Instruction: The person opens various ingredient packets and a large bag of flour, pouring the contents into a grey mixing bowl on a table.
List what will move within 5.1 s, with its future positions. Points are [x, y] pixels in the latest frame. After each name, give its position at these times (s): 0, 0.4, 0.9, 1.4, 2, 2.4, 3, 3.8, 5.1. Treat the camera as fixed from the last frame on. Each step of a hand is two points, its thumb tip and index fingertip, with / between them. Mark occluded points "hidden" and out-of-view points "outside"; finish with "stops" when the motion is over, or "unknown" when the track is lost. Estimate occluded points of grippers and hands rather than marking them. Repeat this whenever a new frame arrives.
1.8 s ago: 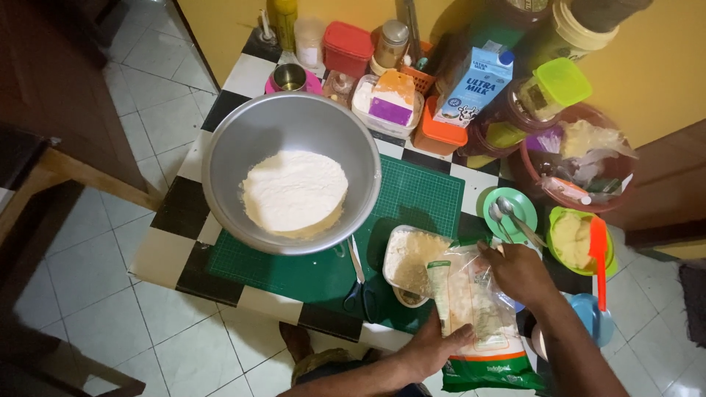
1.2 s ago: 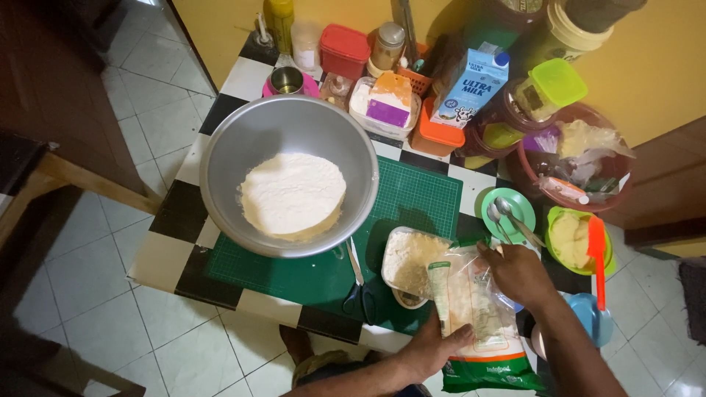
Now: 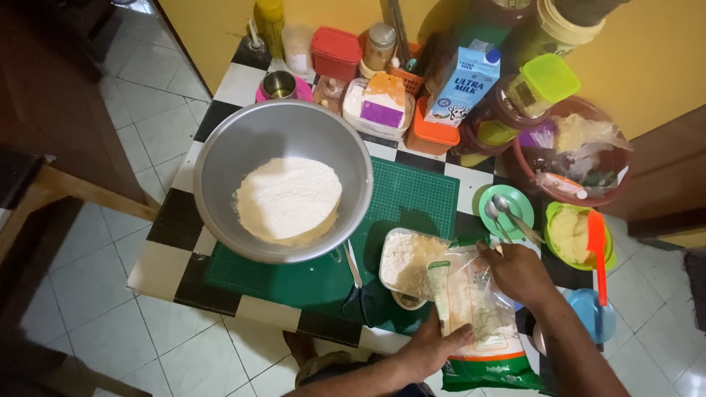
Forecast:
left hand: [470, 323]/[456, 294] [470, 320]/[454, 291] [471, 323]/[459, 297] [475, 326]/[458, 296] [477, 329]/[457, 297] [478, 328]/[460, 300] [478, 330]/[459, 299] [480, 332]/[462, 301] [483, 335]/[463, 303]
right hand: [480, 245]/[499, 274] [483, 252]/[488, 256] [482, 244]/[498, 276] [485, 247]/[497, 278] [486, 249]/[502, 281] [487, 250]/[504, 281] [490, 251]/[508, 281] stops

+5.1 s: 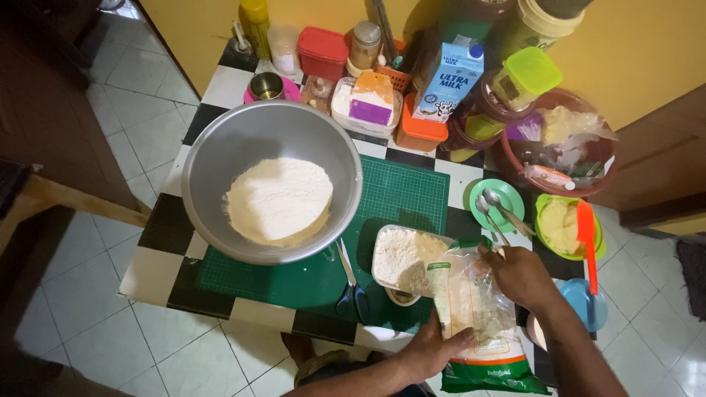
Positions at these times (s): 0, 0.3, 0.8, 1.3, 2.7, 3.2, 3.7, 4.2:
green and white plastic flour bag: [478, 319] [479, 320] [479, 321] [477, 322] [317, 295] [291, 294] stops
left hand: [473, 326]/[455, 296] [475, 329]/[457, 296] [474, 330]/[455, 298] [472, 333]/[454, 297] [303, 316]/[285, 261] [255, 303]/[250, 279] [250, 272]/[243, 286] [262, 268]/[251, 284]
right hand: [481, 246]/[495, 276] [483, 247]/[497, 277] [484, 249]/[494, 278] [488, 252]/[501, 283] [354, 287]/[347, 291] [314, 290]/[314, 293] stops

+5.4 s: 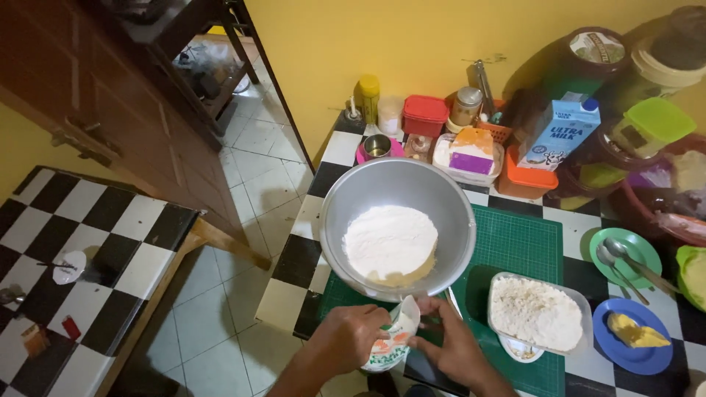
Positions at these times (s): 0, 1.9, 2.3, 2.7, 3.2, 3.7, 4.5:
green and white plastic flour bag: [393, 336] hidden [423, 322] [427, 332] [453, 357] [434, 380] [441, 392]
left hand: [386, 333]/[383, 330] [401, 317]/[410, 309] [404, 333]/[410, 335] [418, 319]/[403, 337] [439, 354]/[432, 364] [439, 351]/[441, 366] outside/[420, 387]

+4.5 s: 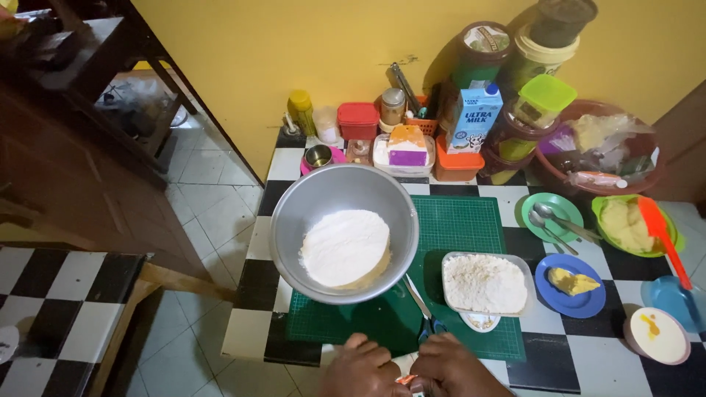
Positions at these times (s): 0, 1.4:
left hand: [414, 390]/[389, 378] [422, 396]/[419, 386]
right hand: [404, 380]/[418, 387] [400, 392]/[395, 373]

